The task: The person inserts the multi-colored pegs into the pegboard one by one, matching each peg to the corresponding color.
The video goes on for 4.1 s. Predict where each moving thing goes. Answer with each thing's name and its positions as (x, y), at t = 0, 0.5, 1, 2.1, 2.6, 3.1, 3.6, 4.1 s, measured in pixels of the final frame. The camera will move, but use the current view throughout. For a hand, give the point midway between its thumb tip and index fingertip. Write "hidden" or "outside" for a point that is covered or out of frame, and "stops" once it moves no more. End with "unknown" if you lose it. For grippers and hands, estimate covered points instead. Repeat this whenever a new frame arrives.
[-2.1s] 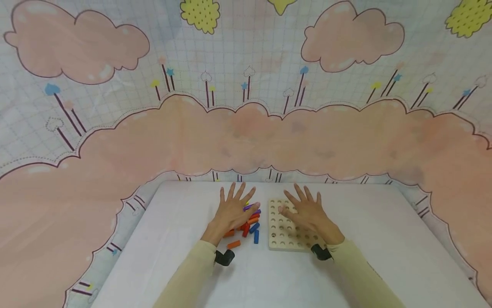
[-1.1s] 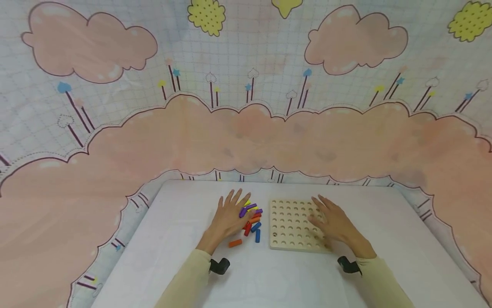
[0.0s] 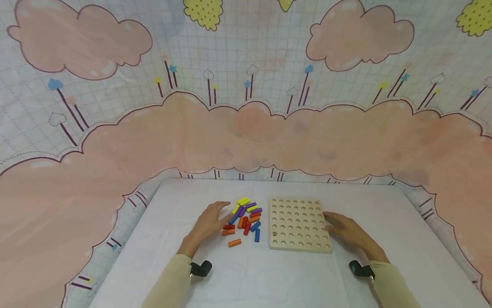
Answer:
red peg: (229, 227) (229, 227) (228, 227) (229, 214) (240, 211) (254, 203) (267, 196) (281, 194)
left hand: (226, 210) (221, 223) (219, 226) (221, 214) (233, 209) (250, 203) (264, 196) (278, 194)

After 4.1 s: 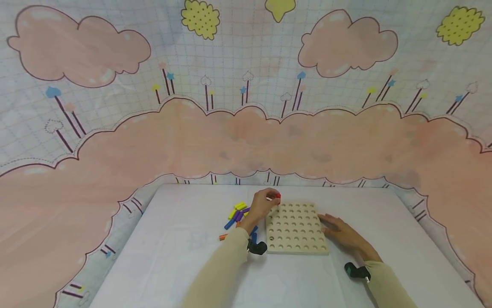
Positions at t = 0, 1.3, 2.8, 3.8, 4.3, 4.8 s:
red peg: (278, 197) (290, 197) (291, 201) stops
left hand: (275, 197) (287, 198) (283, 197) (243, 202) (232, 217) (236, 222)

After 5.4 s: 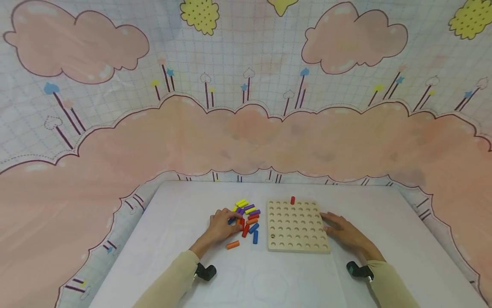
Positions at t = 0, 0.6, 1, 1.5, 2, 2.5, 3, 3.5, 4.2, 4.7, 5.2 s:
red peg: (242, 222) (241, 223) (240, 223) (241, 214) (253, 202) (266, 196) (277, 195) (283, 197) (286, 199) stops
left hand: (238, 222) (237, 224) (237, 224) (240, 215) (251, 204) (264, 196) (274, 196) (279, 199) (281, 200) (280, 200) (271, 195)

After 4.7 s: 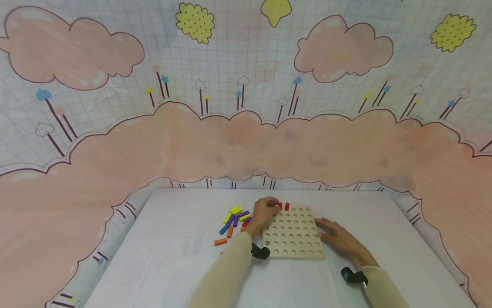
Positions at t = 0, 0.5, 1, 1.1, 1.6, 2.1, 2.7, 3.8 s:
red peg: (241, 238) (241, 238) (241, 238) (241, 238) (241, 238) (241, 238) (239, 234) (234, 229)
left hand: (274, 205) (266, 199) (250, 205) (247, 208) (236, 222) (235, 229) (236, 234) (232, 230)

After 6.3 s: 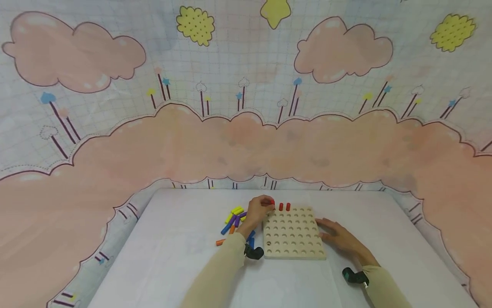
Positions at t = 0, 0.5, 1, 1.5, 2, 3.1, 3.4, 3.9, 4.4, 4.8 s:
left hand: (269, 203) (270, 204) (271, 204) (270, 204) (268, 204) (251, 205) (242, 214) (237, 222) (240, 223) (241, 225)

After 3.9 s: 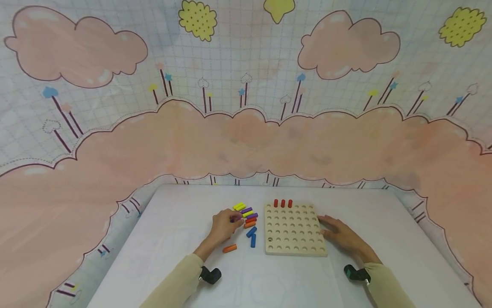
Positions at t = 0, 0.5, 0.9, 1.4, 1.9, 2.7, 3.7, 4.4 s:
red peg: (251, 220) (251, 220) (251, 221) (248, 220) (245, 214) (248, 205) (263, 199) (268, 201)
left hand: (239, 219) (242, 221) (243, 223) (241, 219) (238, 214) (242, 203) (261, 199) (264, 201)

